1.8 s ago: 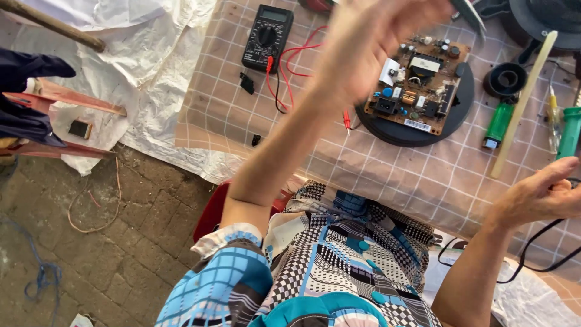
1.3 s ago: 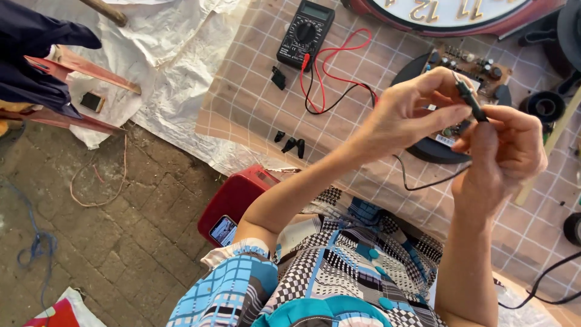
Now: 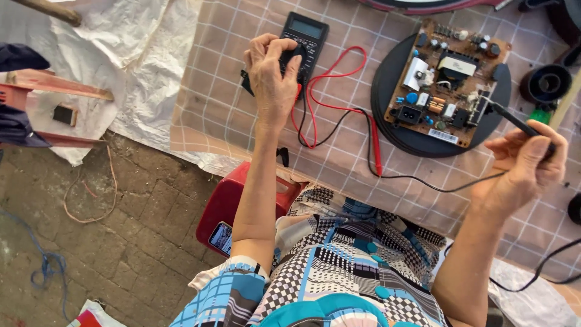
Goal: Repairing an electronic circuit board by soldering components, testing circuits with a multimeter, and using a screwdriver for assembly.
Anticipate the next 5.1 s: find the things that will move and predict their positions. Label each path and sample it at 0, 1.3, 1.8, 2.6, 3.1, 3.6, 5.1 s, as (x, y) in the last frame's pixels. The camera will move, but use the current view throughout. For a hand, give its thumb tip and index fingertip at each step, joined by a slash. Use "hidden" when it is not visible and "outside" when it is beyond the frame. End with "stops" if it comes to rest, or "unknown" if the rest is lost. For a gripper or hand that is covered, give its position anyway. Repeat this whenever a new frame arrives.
black multimeter probe: (519, 124) (499, 138) (493, 126) (492, 125) (493, 124) (490, 127) (482, 128)
right hand: (541, 134)/(532, 127) (525, 138)/(516, 153) (515, 120)/(508, 134) (514, 120)/(507, 132) (513, 119)/(507, 132) (510, 123)/(505, 135) (502, 125)/(498, 139)

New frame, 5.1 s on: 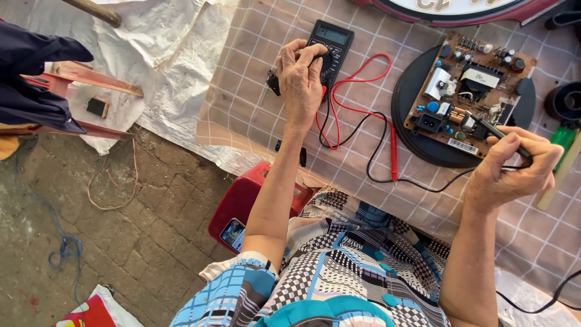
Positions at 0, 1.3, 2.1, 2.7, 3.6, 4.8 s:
black multimeter probe: (501, 137) (503, 141) (505, 146) (495, 139) (487, 138) (484, 139)
left hand: (320, 60)/(325, 52) (319, 59)/(325, 52) (321, 59)/(327, 53) (321, 61)/(324, 55) (319, 62)/(326, 53) (333, 57)/(320, 62)
right hand: (522, 135)/(517, 149) (524, 140)/(519, 151) (526, 146)/(516, 156) (512, 140)/(505, 153) (503, 142)/(498, 152) (501, 142)/(496, 152)

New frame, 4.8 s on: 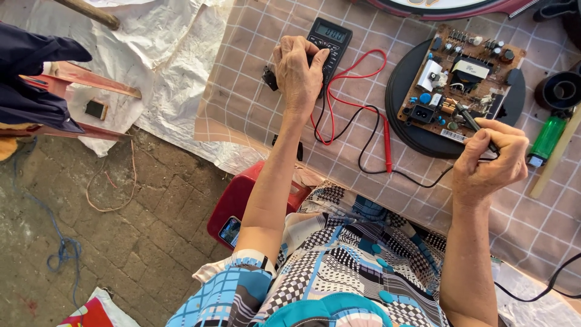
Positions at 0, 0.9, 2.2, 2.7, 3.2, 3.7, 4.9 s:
left hand: (327, 51)/(314, 56) (329, 53)/(314, 58) (326, 48)/(314, 55) (327, 47)/(314, 56) (326, 61)/(322, 50) stops

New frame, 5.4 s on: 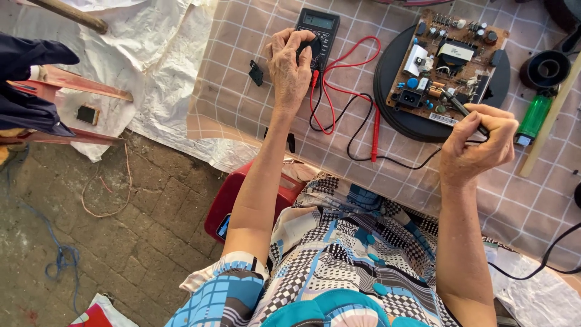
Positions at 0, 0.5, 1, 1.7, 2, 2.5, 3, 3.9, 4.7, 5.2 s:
black multimeter probe: (464, 111) (469, 115) (466, 116) (505, 116) (505, 131) (374, 65) (350, 36) (352, 48) stops
brown circuit board: (448, 69) (448, 69) (448, 69) (448, 69) (448, 69) (448, 69) (448, 69) (448, 69) (452, 78) (468, 74)
round black plastic base: (441, 81) (441, 81) (441, 81) (441, 81) (441, 81) (441, 81) (441, 81) (445, 80) (453, 93) (458, 86)
left hand: (308, 51)/(313, 38) (308, 48)/(302, 38) (321, 44)/(305, 45) (317, 25)/(300, 38) (335, 49)/(337, 53) (373, 85)/(378, 79) (349, 48)/(342, 34) (385, 80)/(394, 59) (426, 106)/(454, 96) (431, 97)/(466, 98)
right hand: (480, 113)/(476, 124) (486, 117)/(481, 127) (481, 116)/(477, 128) (529, 124)/(514, 132) (518, 156)/(516, 169) (419, 176)/(422, 171) (509, 163)/(521, 155) (518, 134)/(530, 117) (507, 126)/(513, 123) (520, 136)/(507, 137)

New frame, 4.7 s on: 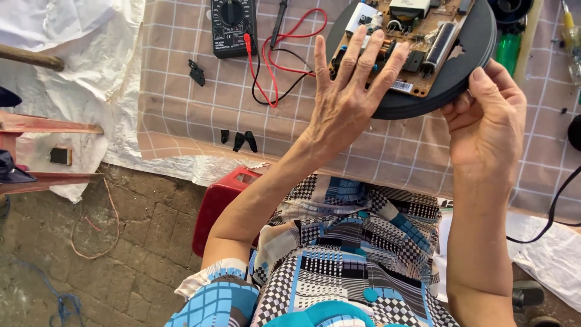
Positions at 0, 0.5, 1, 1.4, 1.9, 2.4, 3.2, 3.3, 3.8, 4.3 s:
brown circuit board: (404, 32) (420, 23) outside hidden hidden hidden (429, 34) (430, 35) (422, 38) (413, 30)
round black plastic base: (410, 50) (415, 40) outside outside (381, 15) (367, 17) (420, 52) (420, 54) (413, 56) (408, 51)
left hand: (378, 67)/(404, 47) (382, 56)/(418, 47) (369, 22)/outside (342, 18)/(320, 7) (344, 47)/(328, 35) (339, 38)/(334, 23) (412, 77)/(437, 65) (409, 78)/(435, 67) (377, 106)/(412, 80) (246, 78)/(237, 63)
right hand: (471, 71)/(478, 66) (488, 78)/(475, 84) (497, 85)/(480, 81) (493, 85)/(480, 81) (487, 88)/(479, 83) (483, 88)/(478, 84) (488, 88)/(492, 69) (486, 90)/(502, 63) (468, 90)/(498, 57) (452, 92)/(480, 50)

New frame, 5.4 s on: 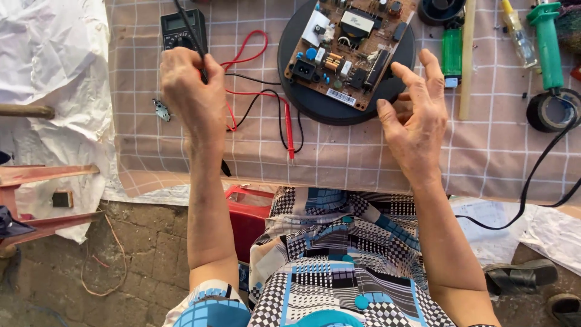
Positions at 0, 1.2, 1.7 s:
red multimeter probe: (290, 132) (207, 126) (222, 126)
left hand: (205, 58)/(202, 67) (75, 63)/(97, 78) (122, 85)/(133, 100)
right hand: (382, 101)/(396, 66) (391, 100)/(391, 81) (390, 102)/(389, 83)

